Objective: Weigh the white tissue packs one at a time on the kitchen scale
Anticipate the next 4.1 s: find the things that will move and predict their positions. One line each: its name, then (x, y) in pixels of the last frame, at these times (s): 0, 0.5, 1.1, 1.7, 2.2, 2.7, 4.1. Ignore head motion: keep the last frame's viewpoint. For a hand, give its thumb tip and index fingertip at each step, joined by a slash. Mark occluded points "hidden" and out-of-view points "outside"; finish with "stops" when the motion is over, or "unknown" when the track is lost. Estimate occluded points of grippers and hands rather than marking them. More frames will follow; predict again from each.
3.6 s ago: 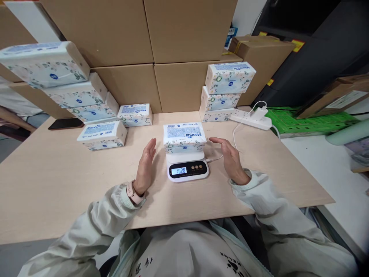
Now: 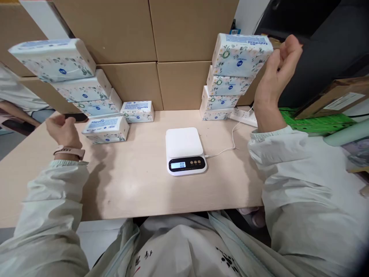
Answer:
white tissue pack: (106, 129) (107, 130) (125, 126) (184, 133) stops
right hand: (276, 52)/(284, 39) (222, 86)/(226, 71) (139, 117)/(133, 124) (214, 128)/(199, 133) (220, 133)/(210, 131) (227, 136)/(212, 135) (227, 136)/(212, 136)

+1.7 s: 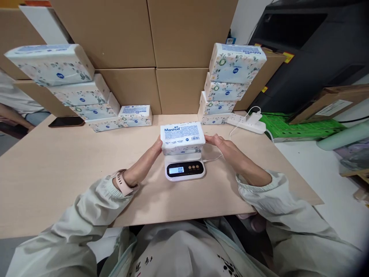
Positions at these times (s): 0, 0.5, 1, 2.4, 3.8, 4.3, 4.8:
white tissue pack: (183, 138) (182, 140) (182, 140) (182, 140) (182, 140) (219, 123) (220, 126)
left hand: (163, 139)/(173, 129) (146, 142)/(154, 136) (138, 146)/(152, 139) unknown
right hand: (213, 133)/(197, 137) (219, 138)/(208, 136) (225, 141)/(210, 140) (225, 141)/(210, 141) (215, 144)/(203, 139) (237, 125)/(233, 115) (254, 123)/(251, 120)

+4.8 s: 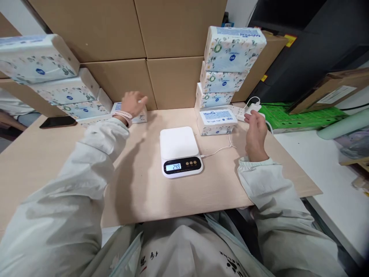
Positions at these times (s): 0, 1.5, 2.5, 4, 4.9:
white tissue pack: (131, 113) (143, 117) (180, 134) stops
left hand: (149, 98)/(145, 99) (113, 108)/(140, 109) unknown
right hand: (252, 115)/(249, 111) (161, 112)/(156, 112) (218, 135)/(212, 124) (252, 139)/(237, 130) (257, 140)/(229, 139)

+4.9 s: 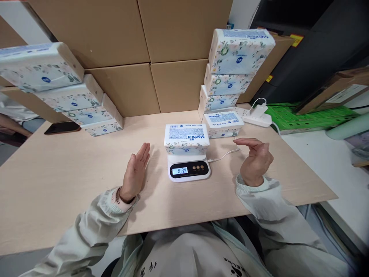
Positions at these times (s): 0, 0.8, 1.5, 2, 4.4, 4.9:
white tissue pack: (40, 66) (40, 66) (40, 66) (40, 66) hidden (161, 111)
right hand: (270, 144)/(239, 144) (269, 145)/(239, 144) (262, 144)/(234, 144) (240, 144)/(220, 141) unknown

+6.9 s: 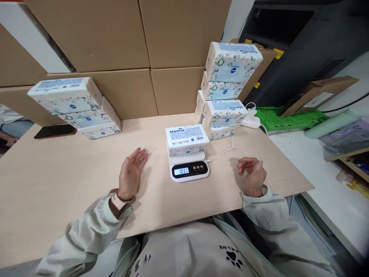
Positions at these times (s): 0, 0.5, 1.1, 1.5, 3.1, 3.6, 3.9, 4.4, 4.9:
white tissue pack: (187, 140) (187, 140) (187, 140) (227, 104) (237, 98) stops
white tissue pack: (66, 95) (66, 95) (66, 95) (66, 95) (86, 100) (164, 122) (189, 141) stops
left hand: (128, 155)/(141, 150) (136, 157)/(155, 149) (157, 152)/(171, 141) (196, 122)/(204, 104) (80, 101)/(78, 97) (146, 130)/(159, 120) (177, 146)/(185, 135) (140, 156)/(145, 148) (138, 156)/(146, 149)
right hand: (261, 160)/(240, 162) (232, 158)/(220, 147) (210, 149)/(201, 136) (247, 132)/(248, 107) (114, 87)/(112, 95) (198, 130)/(186, 111) (219, 148)/(207, 135) (234, 142)/(223, 138) (234, 142)/(222, 140)

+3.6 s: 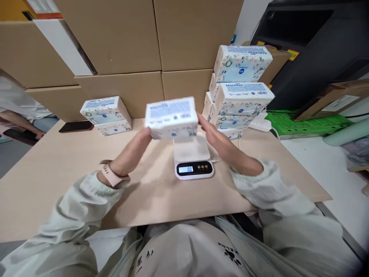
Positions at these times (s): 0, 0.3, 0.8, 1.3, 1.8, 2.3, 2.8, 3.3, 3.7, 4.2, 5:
white tissue pack: (171, 118) (194, 138) (194, 139) (194, 139) (194, 139) (194, 139) (194, 139) (194, 139) (193, 140) (265, 85) (258, 71)
left hand: (154, 124)/(167, 116) (182, 142)/(190, 132) (147, 151)/(153, 144) (145, 150)/(153, 145) (145, 150)/(153, 146) (145, 150)/(153, 146) (144, 150)/(153, 148) (155, 151)/(165, 146) (168, 151)/(175, 145) (220, 119)/(226, 93) (231, 93)/(232, 69)
right hand: (202, 126)/(193, 109) (223, 146)/(213, 133) (239, 141)/(229, 138) (240, 142)/(228, 140) (240, 142)/(228, 141) (239, 142)/(227, 142) (234, 144)/(223, 144) (228, 147)/(217, 142) (219, 152)/(212, 140) (267, 122)/(298, 90) (259, 91)/(282, 71)

